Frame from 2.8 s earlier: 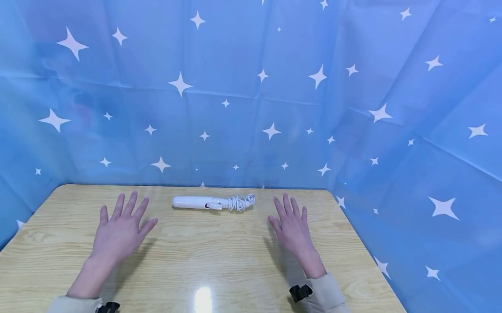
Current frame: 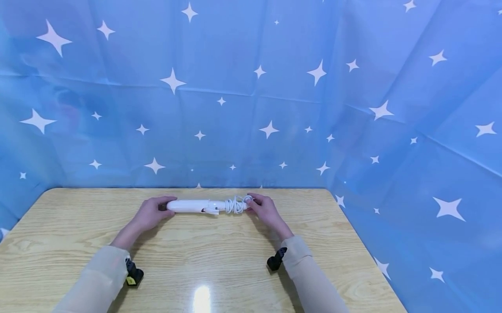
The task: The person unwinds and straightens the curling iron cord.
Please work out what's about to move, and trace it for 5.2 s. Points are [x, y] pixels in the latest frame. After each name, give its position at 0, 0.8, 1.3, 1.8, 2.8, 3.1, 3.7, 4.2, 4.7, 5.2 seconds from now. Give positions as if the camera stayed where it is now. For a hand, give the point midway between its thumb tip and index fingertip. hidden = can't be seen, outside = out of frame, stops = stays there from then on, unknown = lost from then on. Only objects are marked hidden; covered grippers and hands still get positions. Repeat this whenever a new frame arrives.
white curling iron with cord: [209, 207] [207, 218] [210, 214] [207, 220] [205, 223] [203, 222] [199, 219] [199, 223] [194, 218] [189, 216]
left hand: [182, 205] [176, 216] [176, 213] [180, 220] [179, 222] [176, 221] [169, 221] [169, 224] [163, 221] [157, 218]
right hand: [254, 198] [257, 208] [267, 207] [270, 210] [265, 216] [265, 212] [276, 206] [264, 206] [268, 213] [283, 216]

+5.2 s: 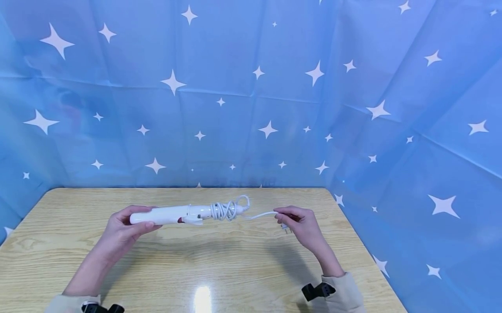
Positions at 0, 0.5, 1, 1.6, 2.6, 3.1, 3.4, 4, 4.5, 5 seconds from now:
white curling iron with cord: [189, 214] [190, 214] [192, 216] [196, 226] [191, 226] [193, 227] [183, 218] stops
right hand: [282, 214] [281, 219] [274, 220] [248, 213] [262, 232] [275, 217] [280, 217] [282, 223] [268, 222] [247, 231]

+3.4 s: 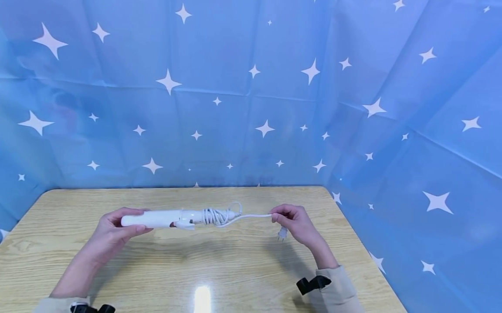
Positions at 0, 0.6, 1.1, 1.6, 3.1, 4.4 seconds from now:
right hand: [277, 216] [279, 222] [265, 221] [245, 230] [276, 221] [241, 228]

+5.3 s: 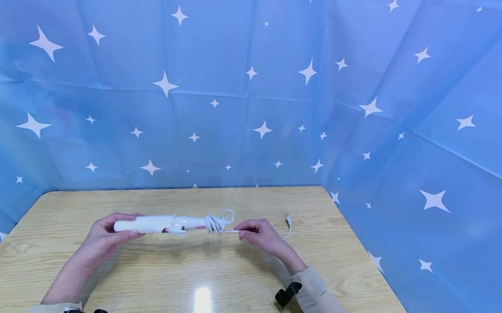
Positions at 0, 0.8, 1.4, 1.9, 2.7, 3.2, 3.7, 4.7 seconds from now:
white curling iron with cord: [173, 223] [175, 230] [172, 229] [174, 231] [175, 232] [174, 231] [171, 227] [163, 228]
left hand: [141, 225] [143, 231] [139, 230] [141, 231] [145, 232] [143, 233] [140, 231] [128, 232]
right hand: [243, 232] [267, 219] [265, 223] [260, 212] [244, 224] [249, 220] [260, 220] [265, 221]

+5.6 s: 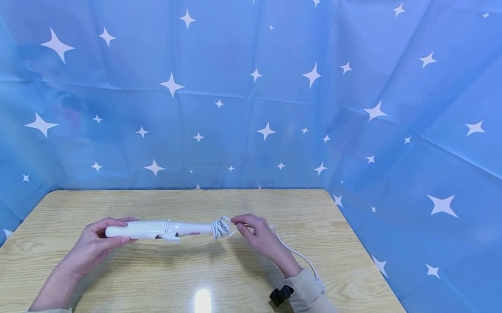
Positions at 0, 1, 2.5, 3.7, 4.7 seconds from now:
right hand: [240, 223] [242, 235] [277, 219] [251, 218] [236, 239]

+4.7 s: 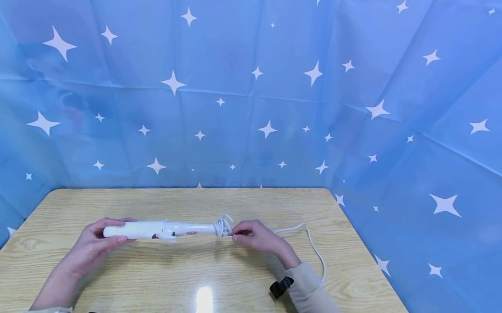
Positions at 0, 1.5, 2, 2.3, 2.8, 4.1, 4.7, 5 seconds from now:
white curling iron with cord: [166, 230] [164, 227] [166, 227] [168, 230] [165, 230] [158, 226] [148, 227] [149, 226]
left hand: [130, 231] [128, 229] [131, 229] [133, 230] [130, 232] [122, 228] [112, 229] [111, 229]
right hand: [237, 237] [271, 215] [263, 210] [251, 209] [246, 223] [264, 220] [273, 218] [270, 213]

